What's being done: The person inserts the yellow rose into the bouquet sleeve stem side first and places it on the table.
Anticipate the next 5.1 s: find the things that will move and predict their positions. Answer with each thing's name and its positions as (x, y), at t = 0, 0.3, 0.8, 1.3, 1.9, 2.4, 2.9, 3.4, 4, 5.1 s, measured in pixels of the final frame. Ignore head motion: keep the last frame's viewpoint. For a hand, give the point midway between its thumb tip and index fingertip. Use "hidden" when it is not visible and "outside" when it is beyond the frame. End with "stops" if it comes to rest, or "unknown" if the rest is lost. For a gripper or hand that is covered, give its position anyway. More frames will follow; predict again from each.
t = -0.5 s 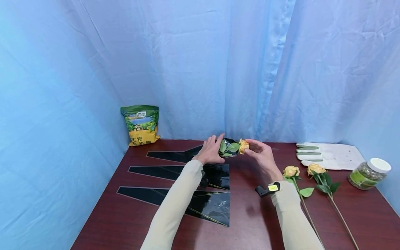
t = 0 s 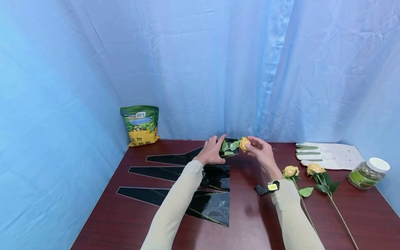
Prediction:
yellow rose with light green leaves: (241, 144) (240, 143) (240, 143) (242, 143) (244, 141) (244, 142) (242, 143) (242, 142) (244, 143) (249, 141)
right hand: (249, 140) (249, 138) (245, 138) (247, 138) (249, 135) (248, 139) (245, 140) (247, 137) (249, 139) (256, 136)

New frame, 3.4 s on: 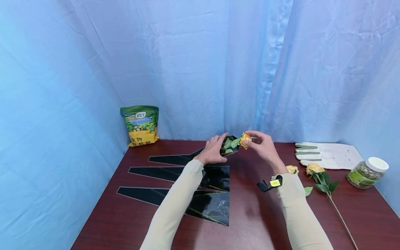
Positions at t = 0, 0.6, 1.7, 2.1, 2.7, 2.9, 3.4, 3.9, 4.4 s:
yellow rose with light green leaves: (242, 142) (243, 143) (248, 141) (247, 142) (242, 142) (240, 142) (238, 143) (236, 144) (233, 146)
right hand: (247, 137) (249, 139) (256, 136) (254, 137) (247, 138) (246, 137) (243, 137) (244, 140) (241, 145)

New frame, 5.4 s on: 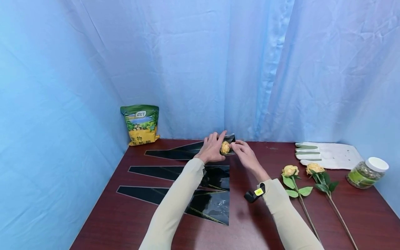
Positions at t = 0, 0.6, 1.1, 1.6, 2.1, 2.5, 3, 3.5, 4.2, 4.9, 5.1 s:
yellow rose with light green leaves: (225, 147) (222, 151) (217, 151) (215, 152) stops
black tapered bouquet sleeve: (189, 151) (188, 152) (184, 153) (183, 152) (181, 152) (180, 151) (184, 153) stops
left hand: (229, 144) (226, 148) (220, 149) (215, 150) (211, 152) (211, 152) (209, 151) (204, 150) (215, 180) unknown
right hand: (234, 145) (229, 150) (229, 152) (229, 153) (228, 154) (228, 152) (238, 152) (242, 157) (236, 177) (232, 177) (231, 175)

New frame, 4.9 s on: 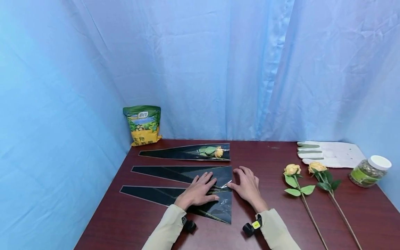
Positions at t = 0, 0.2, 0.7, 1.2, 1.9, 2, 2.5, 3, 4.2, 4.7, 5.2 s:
right hand: (234, 176) (233, 175) (229, 173) (230, 168) (229, 167) (228, 167) (226, 170) (222, 167) (232, 170) (230, 169) (235, 167)

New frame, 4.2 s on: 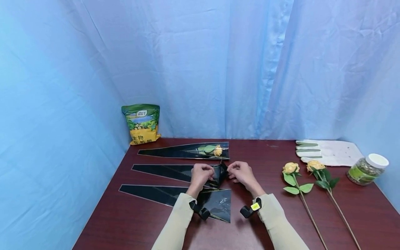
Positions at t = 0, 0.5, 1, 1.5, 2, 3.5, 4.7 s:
long-stemmed yellow rose: (300, 192) (300, 192) (300, 192) (300, 192) (300, 192) (303, 189) (313, 171)
right hand: (232, 169) (229, 168) (234, 166) (270, 173) (302, 185) (308, 200) (308, 175)

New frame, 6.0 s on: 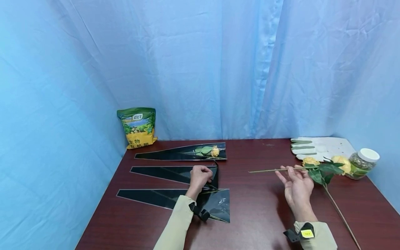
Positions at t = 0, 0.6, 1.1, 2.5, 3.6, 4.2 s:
long-stemmed yellow rose: (304, 169) (280, 163) (262, 158) (258, 158) (247, 158) (245, 159)
left hand: (216, 173) (216, 173) (216, 173) (218, 167) (225, 164) (225, 163)
right hand: (293, 166) (269, 160) (252, 157) (248, 157) (239, 157) (241, 157)

